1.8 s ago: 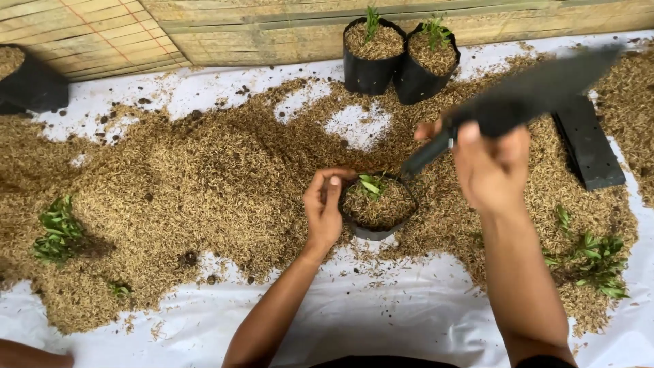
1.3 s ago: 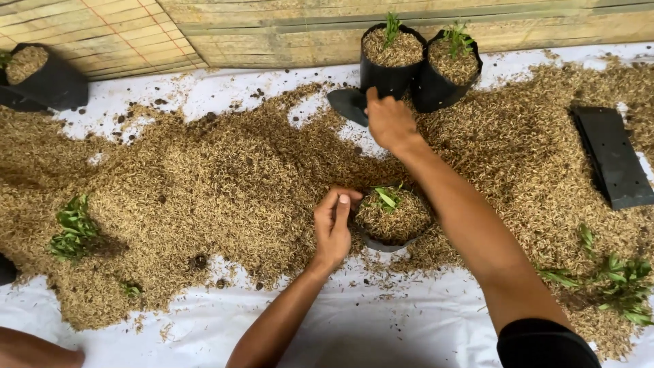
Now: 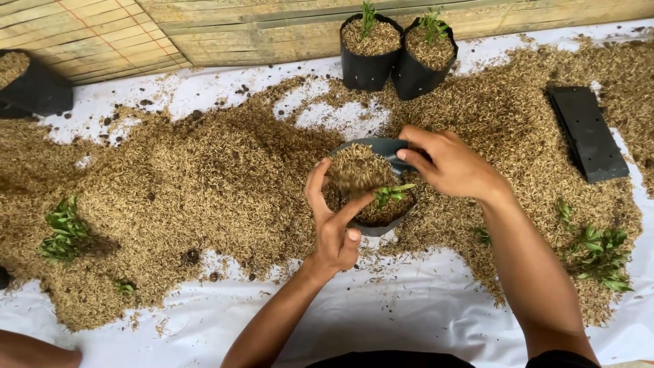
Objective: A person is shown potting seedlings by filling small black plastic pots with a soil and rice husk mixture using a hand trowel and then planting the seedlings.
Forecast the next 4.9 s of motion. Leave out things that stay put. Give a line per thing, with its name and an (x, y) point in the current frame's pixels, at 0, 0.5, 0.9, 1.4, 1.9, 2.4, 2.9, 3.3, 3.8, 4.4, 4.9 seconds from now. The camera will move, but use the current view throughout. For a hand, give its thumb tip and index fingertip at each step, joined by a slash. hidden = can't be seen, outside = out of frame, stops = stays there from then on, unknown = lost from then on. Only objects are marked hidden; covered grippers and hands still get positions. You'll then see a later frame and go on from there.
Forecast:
black hand trowel: (386, 155) (439, 113) (368, 155) (361, 163) (377, 154) (402, 152) (426, 168) (414, 169) (398, 205) (360, 197) (351, 183)
left hand: (352, 237)/(371, 203) (334, 220)/(360, 194) (313, 194)/(353, 168) (304, 187)/(361, 167) (325, 164)/(368, 144) (343, 186)/(386, 163) (382, 190)/(382, 181) (359, 190)/(377, 163) (318, 193)/(361, 159) (317, 191)/(364, 158) (320, 194)/(365, 166)
right hand: (412, 159)/(397, 157) (429, 133)/(420, 125) (361, 163)/(351, 157) (355, 171)/(345, 167) (375, 163)/(364, 160) (401, 162)/(390, 156) (417, 172)/(412, 167) (408, 174)/(401, 168) (389, 202)/(383, 199) (364, 195)/(358, 195) (344, 185)/(339, 185)

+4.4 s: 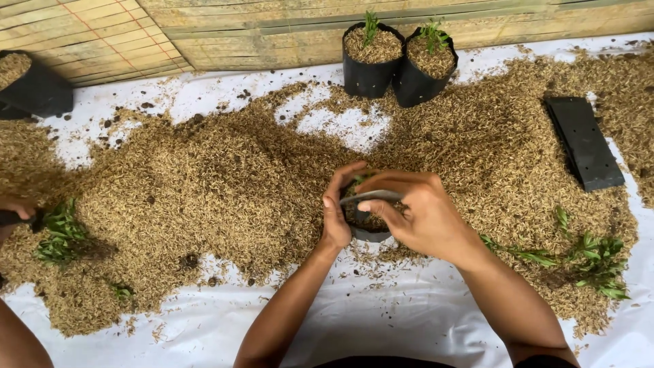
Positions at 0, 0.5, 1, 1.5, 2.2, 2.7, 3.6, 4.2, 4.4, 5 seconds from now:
black hand trowel: (364, 201) (355, 187) (372, 158) (373, 165) (406, 162) (420, 171) (399, 205) (386, 211) (452, 138) (357, 140)
left hand: (320, 195)/(366, 164) (323, 198)/(367, 171) (326, 196)/(364, 165) (329, 187)/(372, 157) (338, 188)/(379, 169) (337, 189)/(379, 171) (381, 192)/(385, 187) (380, 186)/(385, 174) (364, 196)/(377, 174) (332, 200)/(360, 172)
right hand: (368, 200)/(362, 199) (348, 189)/(343, 189) (368, 167)/(359, 166) (373, 172)/(362, 173) (403, 174)/(393, 168) (415, 179)/(409, 172) (396, 202)/(388, 201) (383, 212)/(374, 209) (437, 148)/(413, 142) (359, 141)/(365, 136)

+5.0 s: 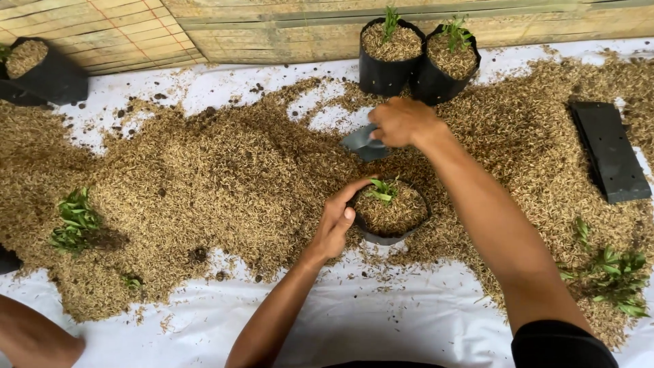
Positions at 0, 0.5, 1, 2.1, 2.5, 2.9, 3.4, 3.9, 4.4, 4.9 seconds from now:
black hand trowel: (372, 141) (380, 139) (442, 166) (442, 136) (443, 172) (427, 211) (376, 201) (382, 167) (415, 162) (425, 159)
left hand: (347, 205)/(376, 176) (345, 212)/(375, 177) (363, 238)/(386, 205) (346, 235)/(370, 212) (339, 218)/(373, 180) (343, 219)/(376, 176) (414, 242)/(375, 184) (408, 243)/(373, 180) (411, 240)/(380, 174) (404, 226)/(386, 179)
right hand: (375, 142)/(381, 137) (389, 140)/(397, 145) (454, 170)/(467, 180) (438, 157)/(427, 148) (436, 182)/(431, 175) (420, 204)/(418, 209) (373, 200)/(371, 204) (376, 173)/(367, 171) (408, 174)/(401, 164) (420, 165)/(415, 161)

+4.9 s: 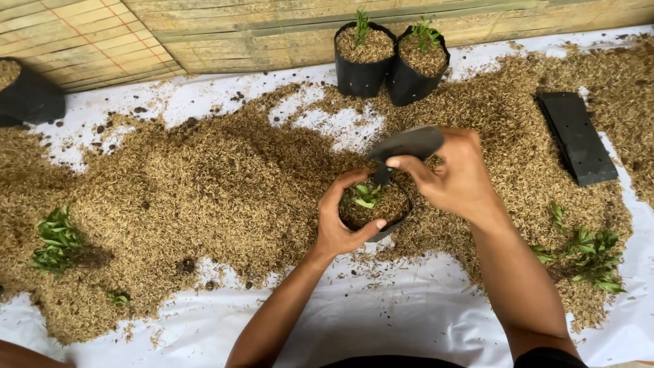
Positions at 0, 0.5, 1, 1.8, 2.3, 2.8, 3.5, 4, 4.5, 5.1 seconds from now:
black hand trowel: (396, 150) (416, 181) (406, 182) (374, 205) (417, 188) (392, 170) (401, 205) (397, 165) (372, 161) (355, 193)
left hand: (384, 218)/(365, 173) (377, 246)/(344, 171) (392, 236)/(337, 172) (393, 231)/(346, 172) (396, 230)/(349, 171) (396, 234)/(348, 175) (397, 234)/(349, 175) (400, 233)/(346, 180) (401, 230)/(342, 187) (408, 224)/(349, 185)
right hand: (392, 156)/(387, 153) (417, 186)/(414, 184) (403, 185)/(402, 187) (373, 205)/(373, 206) (414, 187)/(413, 186) (388, 171)/(386, 170) (397, 205)/(395, 206) (397, 167)/(392, 166) (366, 167)/(358, 164) (355, 194)/(350, 194)

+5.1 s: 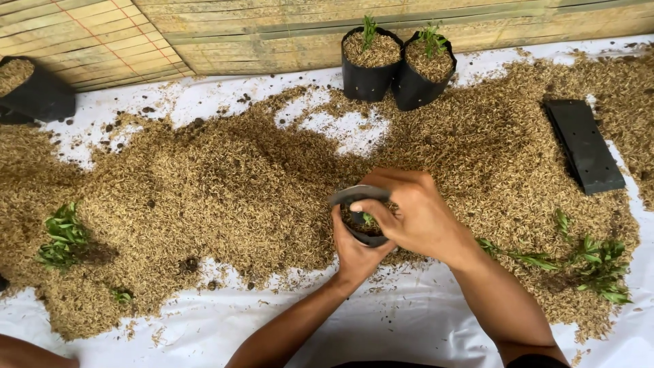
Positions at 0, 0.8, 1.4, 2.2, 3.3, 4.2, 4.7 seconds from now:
black hand trowel: (359, 198) (387, 157) (407, 186) (425, 176) (433, 163) (393, 209) (396, 208)
filled black plastic pot with seedling: (370, 217) (375, 212) (376, 212) (378, 210) (356, 190) (324, 65) (316, 60)
left hand: (412, 230)/(353, 190) (406, 238)/(344, 192) (410, 236)/(346, 194) (410, 237)/(345, 193) (386, 215)/(327, 172) (354, 83)/(291, 58) (341, 78)/(288, 57)
right hand: (359, 200)/(354, 199) (382, 164)/(376, 159) (401, 194)/(396, 187) (420, 181)/(420, 174) (442, 172)/(434, 151) (412, 215)/(392, 199) (406, 217)/(392, 208)

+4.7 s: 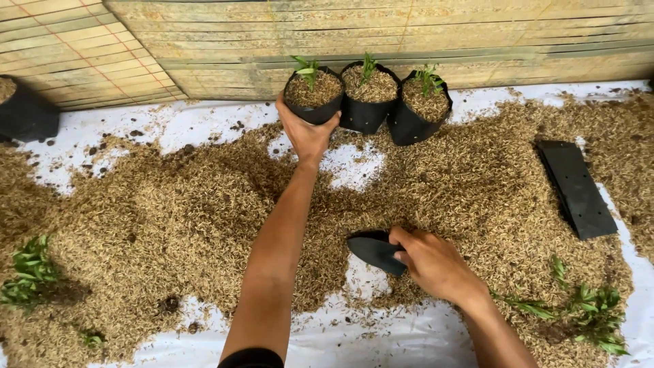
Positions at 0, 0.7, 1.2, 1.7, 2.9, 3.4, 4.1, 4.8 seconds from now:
black hand trowel: (392, 255) (395, 261) (407, 275) (407, 275) (407, 275) (407, 275) (412, 258) (435, 197)
filled black plastic pot with seedling: (313, 96) (313, 102) (314, 106) stops
empty black plastic planting bag: (576, 189) (576, 189) (576, 189) (577, 175) (409, 221) (388, 232) (358, 266) (308, 248)
left hand: (338, 113)/(284, 90) (338, 120)/(283, 100) (333, 132)/(293, 108) (375, 205)/(365, 167) (427, 233)/(383, 181) (408, 247)/(378, 200) (364, 274)/(341, 226) (324, 261)/(324, 233)
right hand: (402, 260)/(388, 248) (407, 259)/(396, 256) (580, 185)/(592, 181) (560, 201)/(573, 200) (423, 241)/(429, 224) (410, 248)/(412, 250) (425, 270)/(427, 254) (455, 206)/(458, 201)

